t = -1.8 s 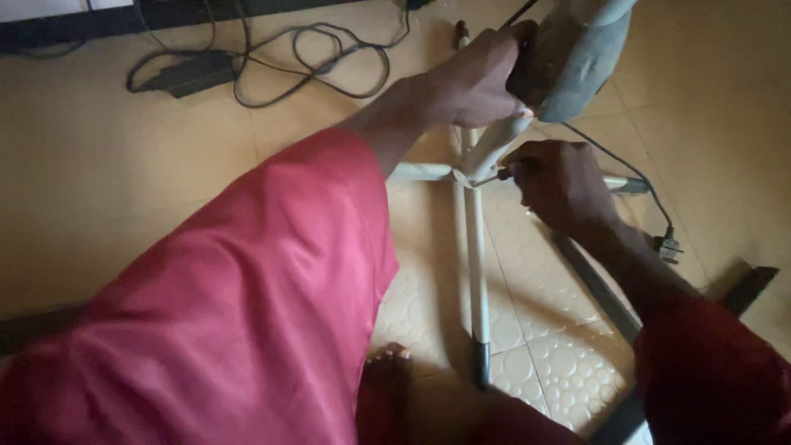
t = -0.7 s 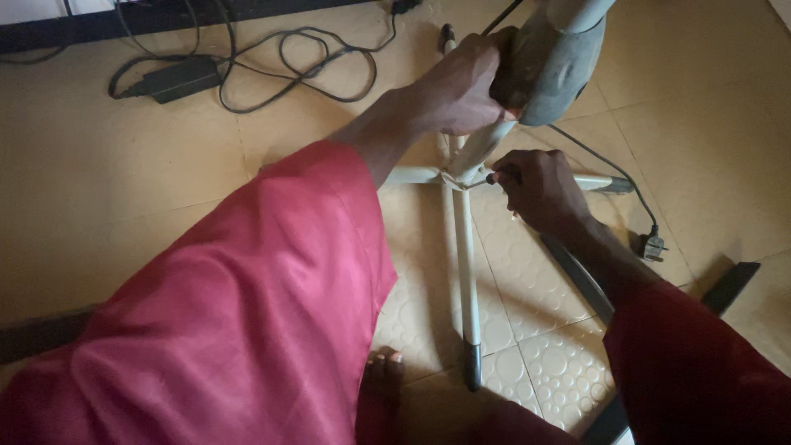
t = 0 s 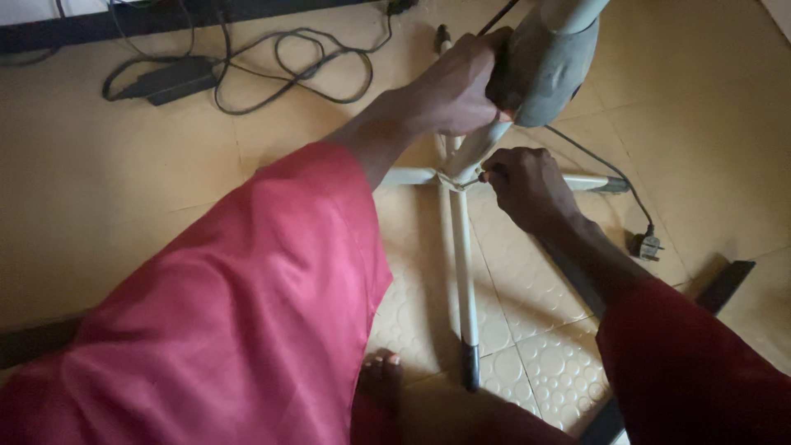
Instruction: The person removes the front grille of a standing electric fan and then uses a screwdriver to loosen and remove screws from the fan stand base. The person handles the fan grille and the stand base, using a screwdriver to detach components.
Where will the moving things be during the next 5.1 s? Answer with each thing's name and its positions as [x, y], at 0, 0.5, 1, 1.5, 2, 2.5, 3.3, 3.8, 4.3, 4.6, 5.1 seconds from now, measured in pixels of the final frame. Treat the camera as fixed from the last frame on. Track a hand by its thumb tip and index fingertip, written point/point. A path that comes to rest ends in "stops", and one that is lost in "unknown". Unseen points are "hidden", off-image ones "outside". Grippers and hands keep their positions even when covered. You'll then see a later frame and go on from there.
right hand: [492, 172]/[489, 169] [497, 171]/[490, 167] [495, 171]/[492, 170] [497, 169]/[489, 170] [496, 166]/[491, 166] [488, 164]/[492, 165] [483, 175]/[513, 130] [488, 167]/[523, 138] [496, 163]/[506, 144] [510, 169]/[497, 152] [504, 167]/[518, 164]

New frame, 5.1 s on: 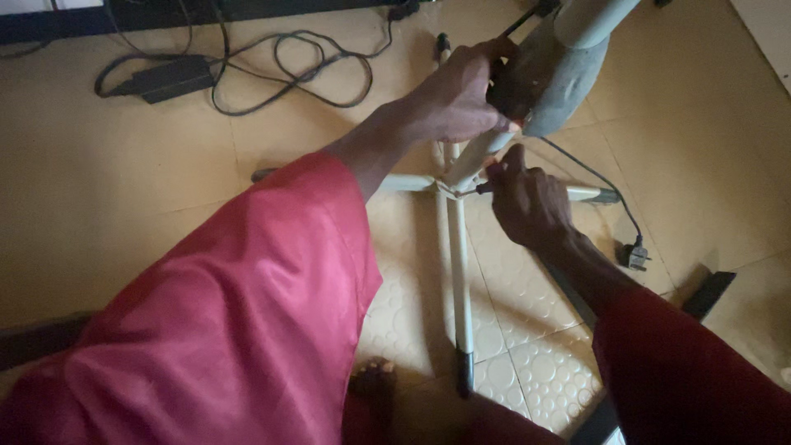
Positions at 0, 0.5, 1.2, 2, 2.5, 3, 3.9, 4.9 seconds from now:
right hand: [498, 177]/[511, 174] [488, 179]/[516, 157] [486, 181]/[497, 165] [487, 173]/[505, 180] [478, 172]/[500, 178] [490, 169]/[507, 172] [493, 182]/[492, 172] [474, 186]/[487, 184]

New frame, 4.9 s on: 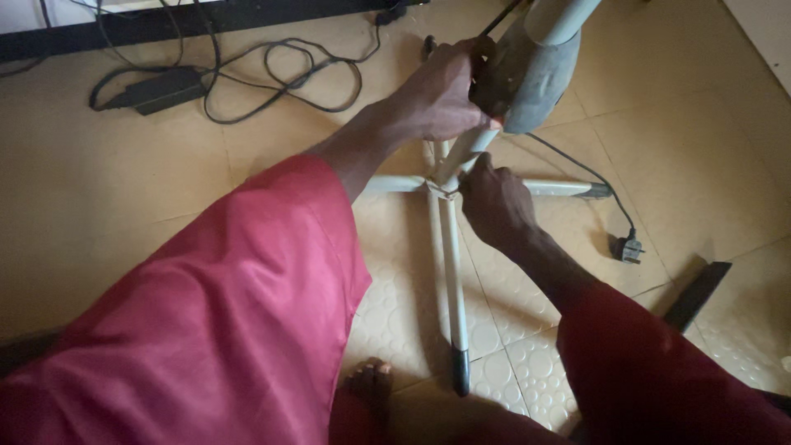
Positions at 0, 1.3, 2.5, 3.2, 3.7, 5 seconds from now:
black-handled screwdriver: [463, 184] [475, 181] [472, 185] [497, 170] [495, 162] [492, 160]
right hand: [468, 184]/[481, 181] [489, 176]/[476, 172] [479, 181]/[482, 181] [509, 162]/[505, 166] [506, 154]/[503, 153] [502, 154]/[496, 151]

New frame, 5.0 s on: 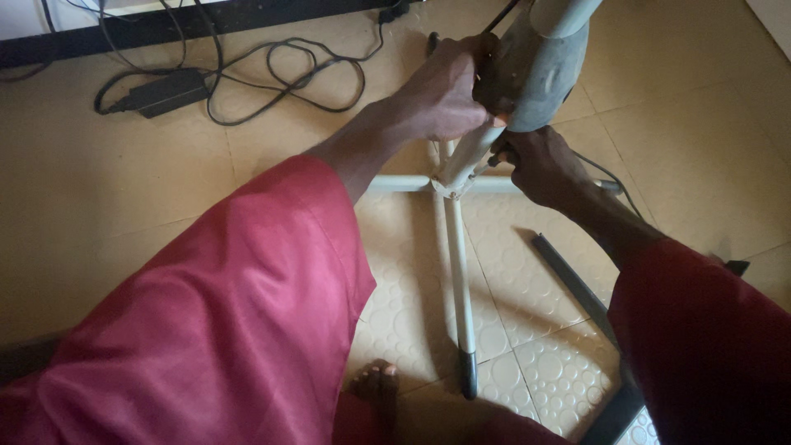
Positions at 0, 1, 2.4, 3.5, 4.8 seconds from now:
right hand: [505, 153]/[500, 150] [499, 150]/[500, 151] [504, 152]/[500, 146] [514, 160]/[510, 150] [490, 154]/[504, 144]

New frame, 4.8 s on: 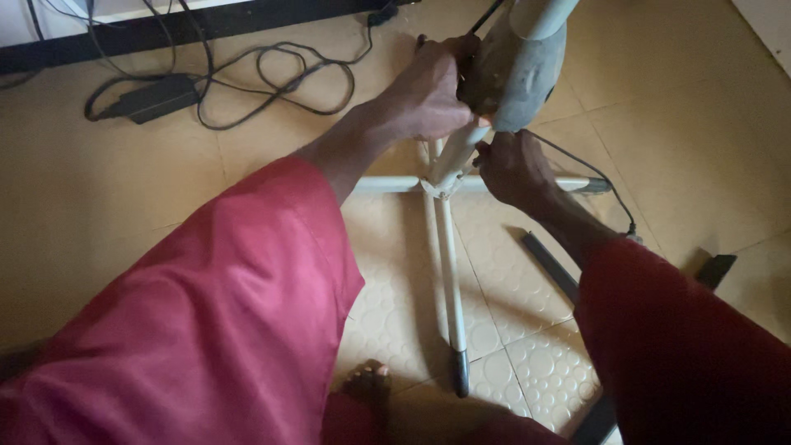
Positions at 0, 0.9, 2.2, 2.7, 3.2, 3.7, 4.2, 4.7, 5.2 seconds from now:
black-handled screwdriver: [478, 161] [479, 163] [476, 164] [473, 166] [482, 162] [540, 138] [521, 158] [495, 196] [496, 193]
grey plastic fan base cover: [513, 73] [509, 73] [509, 75] [507, 81] [507, 81] [470, 132] [445, 164] [446, 177] [447, 185]
left hand: [481, 119]/[484, 67] [476, 120]/[480, 65] [476, 116]/[478, 66] [480, 122]/[482, 64] [471, 129]/[489, 51] [452, 167]/[460, 100] [443, 181]/[426, 126] [438, 200]/[434, 142] [438, 205]/[433, 153]
right hand: [479, 152]/[493, 142] [489, 163]/[494, 158] [481, 158]/[486, 155] [474, 156]/[476, 150] [479, 151]/[497, 166] [539, 139]/[538, 126] [513, 147]/[505, 153] [489, 170]/[485, 193] [484, 177]/[482, 195]

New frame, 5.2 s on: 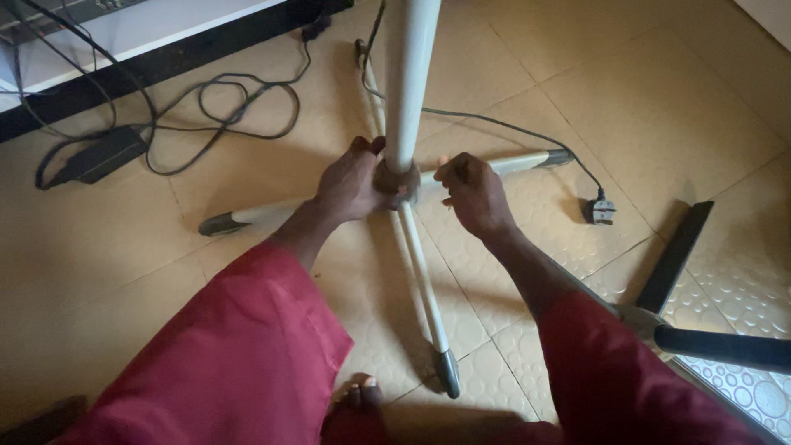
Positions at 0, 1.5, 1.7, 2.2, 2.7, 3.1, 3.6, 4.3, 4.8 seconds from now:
black-handled screwdriver: [455, 177] [650, 383] [632, 381] [713, 373] outside [739, 352] [692, 353] [677, 349] [672, 351]
grey plastic fan base cover: [397, 179] [483, 190] [483, 190] [483, 190] [483, 190] hidden hidden hidden hidden
cream plastic fan base cover: [640, 325] [682, 356] [670, 348] [758, 352] outside outside outside outside outside
left hand: [400, 198]/[387, 147] [601, 363]/[636, 311] [602, 350]/[634, 318] [660, 342]/[715, 297] [759, 349]/outside outside outside outside outside
right hand: [439, 163]/[442, 181] [642, 356]/[632, 352] [629, 363]/[629, 350] [699, 343]/[708, 349] outside [752, 344]/[740, 349] [692, 359]/[700, 347] [685, 362]/[686, 344] [677, 368]/[675, 349]

